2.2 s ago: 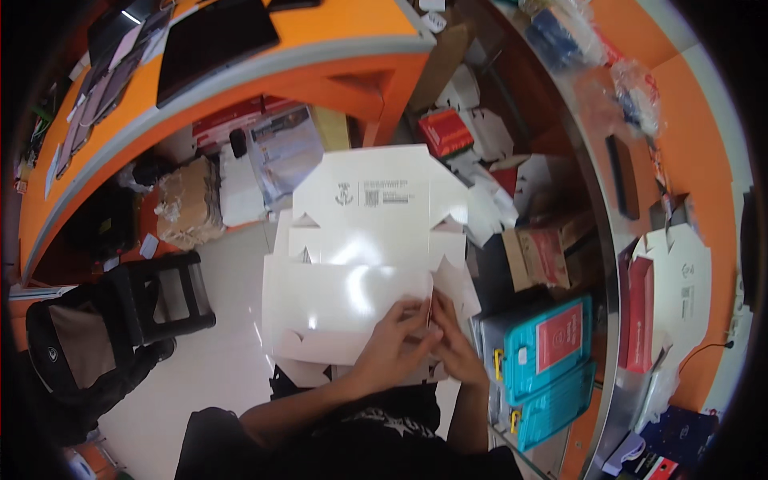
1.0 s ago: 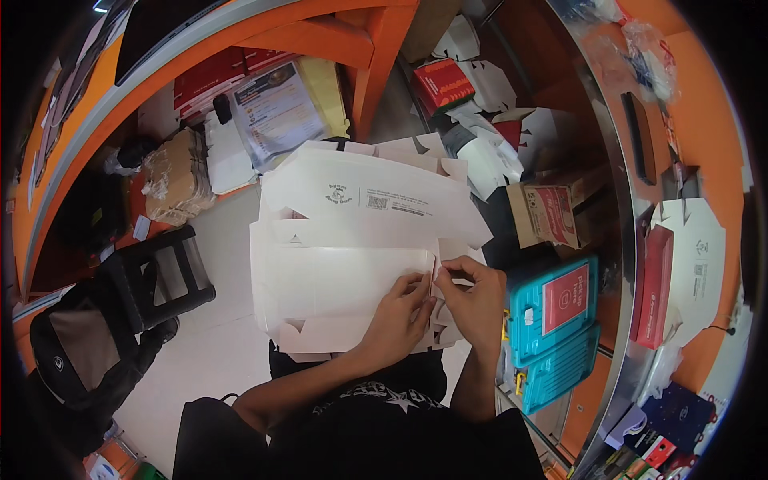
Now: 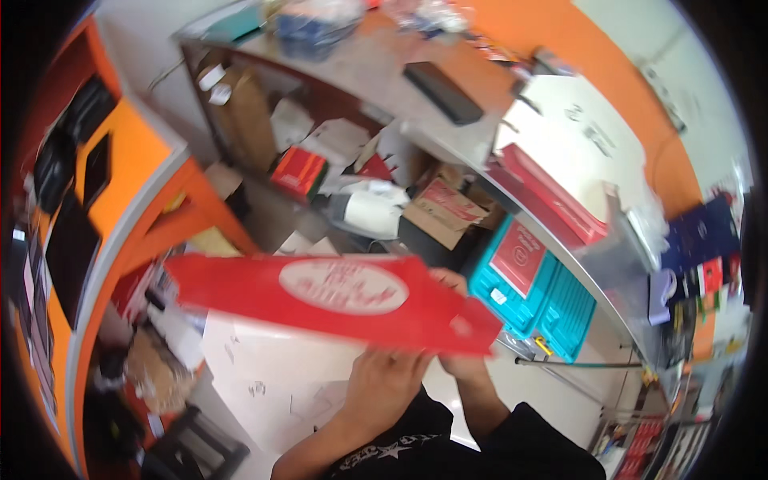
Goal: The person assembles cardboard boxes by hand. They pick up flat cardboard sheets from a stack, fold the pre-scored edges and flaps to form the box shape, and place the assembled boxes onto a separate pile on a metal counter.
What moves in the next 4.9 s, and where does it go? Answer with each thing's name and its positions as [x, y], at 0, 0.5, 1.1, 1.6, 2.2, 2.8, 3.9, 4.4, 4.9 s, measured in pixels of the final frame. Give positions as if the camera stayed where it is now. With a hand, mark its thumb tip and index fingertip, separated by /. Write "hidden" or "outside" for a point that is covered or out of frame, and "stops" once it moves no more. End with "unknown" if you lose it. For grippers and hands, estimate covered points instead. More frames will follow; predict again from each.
white and red cardboard box blank: [336, 306] [559, 137] [566, 167] stops
white and red cardboard box blank: [288, 378] [288, 378] [288, 378] [288, 378] [279, 349] [279, 341] [241, 343] [245, 316] [300, 349]
left hand: [432, 359]/[428, 332] [543, 263]/[564, 213] [529, 213]/[539, 194] [305, 332]/[266, 304] [258, 384]/[209, 366] [222, 354]/[193, 339] [341, 339]/[355, 328] [385, 363]/[369, 339] [377, 368]/[373, 359]
right hand: [435, 315]/[431, 281] [600, 180]/[601, 177] [594, 204]/[599, 209] [455, 289]/[455, 275] [356, 296]/[362, 260] [369, 319]/[364, 290] [376, 362]/[356, 327] [377, 377]/[377, 325] [378, 290]/[373, 292]

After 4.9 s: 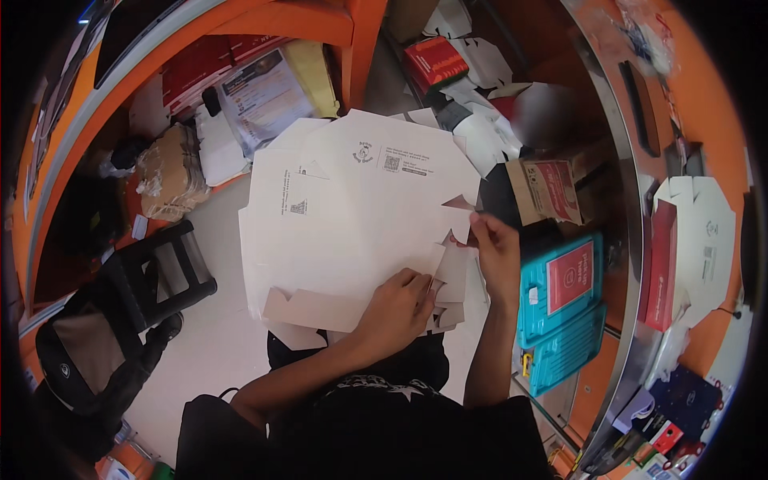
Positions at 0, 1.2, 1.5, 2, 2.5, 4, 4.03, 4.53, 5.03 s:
white and red cardboard box blank: [378, 228] [368, 237] [353, 243] [515, 170] [692, 250] [685, 252] stops
white and red cardboard box blank: [288, 234] [288, 234] [288, 234] [288, 234] [288, 234] [288, 234] [288, 234] [357, 221] [341, 224]
left hand: [430, 293]/[430, 281] [435, 300]/[439, 263] [431, 299]/[435, 259] [516, 323]/[549, 282] [672, 298]/[672, 294] [676, 350]/[704, 291] [661, 340]/[694, 276] [276, 243]/[239, 206] [245, 258]/[218, 205]
right hand: [479, 218]/[468, 216] [442, 264]/[446, 258] [436, 274]/[437, 267] [558, 253]/[555, 247] [685, 330]/[679, 323] [655, 345]/[644, 338] [651, 352]/[640, 346] [429, 235]/[459, 209] [439, 228]/[468, 202]

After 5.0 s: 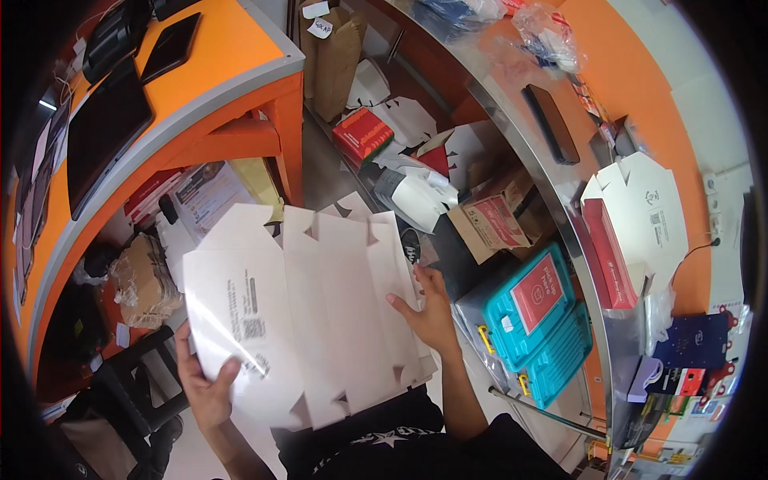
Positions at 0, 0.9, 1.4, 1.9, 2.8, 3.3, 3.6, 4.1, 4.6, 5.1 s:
white and red cardboard box blank: [306, 318] [321, 305] [324, 298] [324, 283] [331, 264] [326, 263] [331, 259] [328, 286] [342, 303] [329, 305]
left hand: [234, 362]/[199, 319] [392, 331]/[376, 289] [349, 280]/[363, 274] [362, 303]/[373, 288] [397, 324]/[409, 311] [385, 334]/[401, 322] [399, 350]/[416, 332] [389, 359]/[390, 336] [389, 361]/[388, 342] [394, 350]/[397, 326]
right hand: [393, 297]/[414, 266] [389, 345]/[388, 304] [406, 344]/[395, 315] [403, 358]/[399, 316] [395, 361]/[415, 304] [396, 376]/[422, 309] [396, 380]/[422, 319] [415, 349]/[414, 311] [415, 305]/[415, 302] [400, 324]/[403, 321]

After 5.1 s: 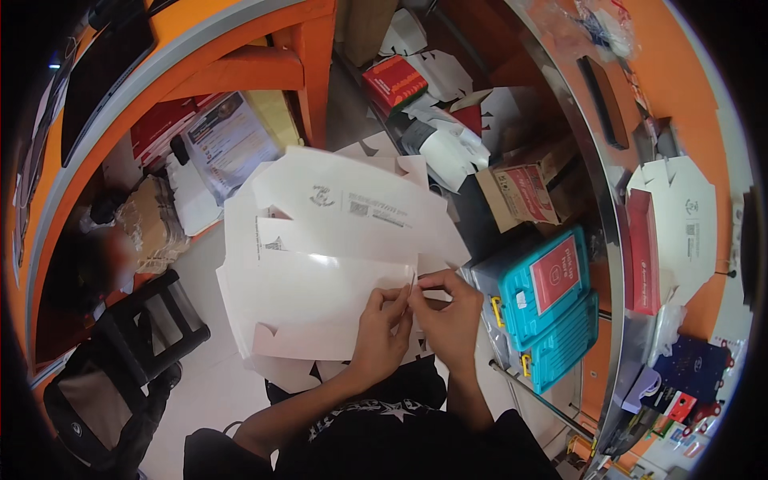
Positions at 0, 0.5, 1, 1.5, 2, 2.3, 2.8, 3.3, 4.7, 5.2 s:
white and red cardboard box blank: [342, 258] [348, 258] [352, 274] [453, 254] [678, 214] [670, 218] [653, 222] [649, 220] [668, 235] [668, 235]
white and red cardboard box blank: [246, 276] [246, 276] [246, 276] [246, 276] [246, 276] [246, 276] [246, 276] [246, 276] [296, 253] [289, 270]
left hand: [407, 315]/[414, 289] [407, 321]/[411, 288] [412, 317]/[415, 293] [423, 339]/[450, 301] [628, 303]/[653, 300] [654, 274]/[656, 261] [656, 293]/[640, 268] [643, 298]/[640, 268] [211, 319]/[182, 271] [359, 273]/[371, 249]
right hand: [418, 287]/[421, 285] [405, 299]/[413, 293] [409, 301]/[411, 294] [468, 273]/[464, 281] [667, 308]/[652, 286] [656, 323]/[644, 303] [651, 300]/[641, 285] [641, 301]/[638, 286] [446, 246]/[454, 208] [407, 324]/[402, 292]

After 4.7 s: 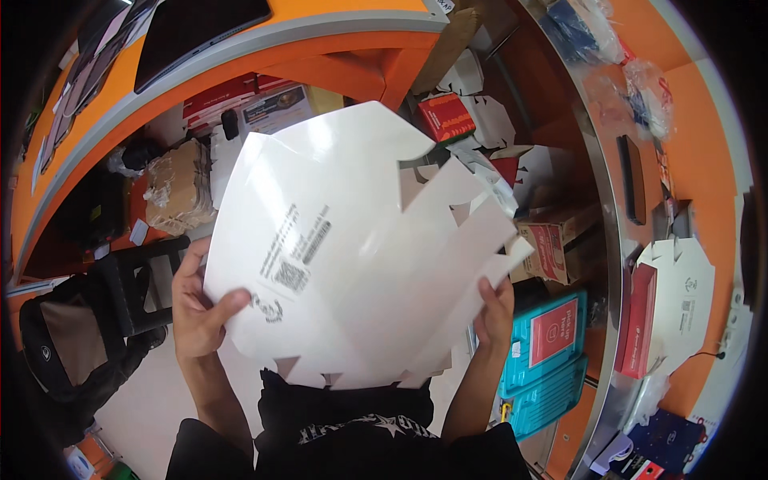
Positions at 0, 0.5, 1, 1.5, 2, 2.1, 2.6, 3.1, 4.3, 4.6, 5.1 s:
white and red cardboard box blank: [360, 252] [356, 263] [379, 254] [395, 232] [415, 243] [417, 255] [402, 282] [401, 281] [535, 256] [705, 296] [663, 299]
left hand: [250, 291]/[230, 238] [404, 285]/[413, 268] [414, 264]/[434, 268] [444, 310]/[455, 307] [457, 353]/[461, 336] [451, 363]/[455, 345] [447, 342]/[446, 328] [446, 335]/[452, 315] [442, 404]/[474, 364] [445, 391]/[473, 359] [361, 287]/[358, 245]
right hand: [472, 282]/[484, 251] [424, 343]/[432, 312] [447, 361]/[445, 335] [425, 349]/[445, 314] [428, 377]/[474, 301] [465, 381]/[479, 301] [475, 307]/[475, 303] [467, 305]/[468, 303] [563, 318]/[561, 323] [680, 338]/[681, 338] [655, 340]/[663, 337]

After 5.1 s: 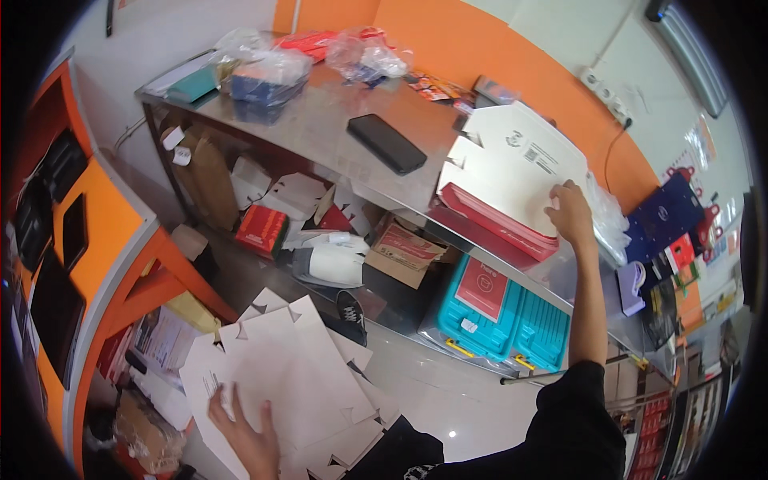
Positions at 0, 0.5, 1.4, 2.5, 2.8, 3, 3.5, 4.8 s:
white and red cardboard box blank: [510, 182] [496, 202] stops
white and red cardboard box blank: [288, 390] [288, 390] [272, 395] [260, 370] [262, 366] [258, 360] [242, 356] [281, 394]
left hand: [277, 412]/[246, 390] [251, 416]/[203, 410] [190, 429]/[157, 419] [317, 391]/[314, 377] [317, 387]/[314, 373] [319, 388]/[312, 368] [332, 409]/[315, 389] [342, 416]/[330, 399]
right hand: [549, 208]/[554, 197] [466, 274]/[463, 257] [350, 346]/[336, 311] [354, 413]/[333, 385] [349, 412]/[329, 385] [347, 411]/[329, 376] [338, 413]/[328, 375] [327, 390]/[327, 385]

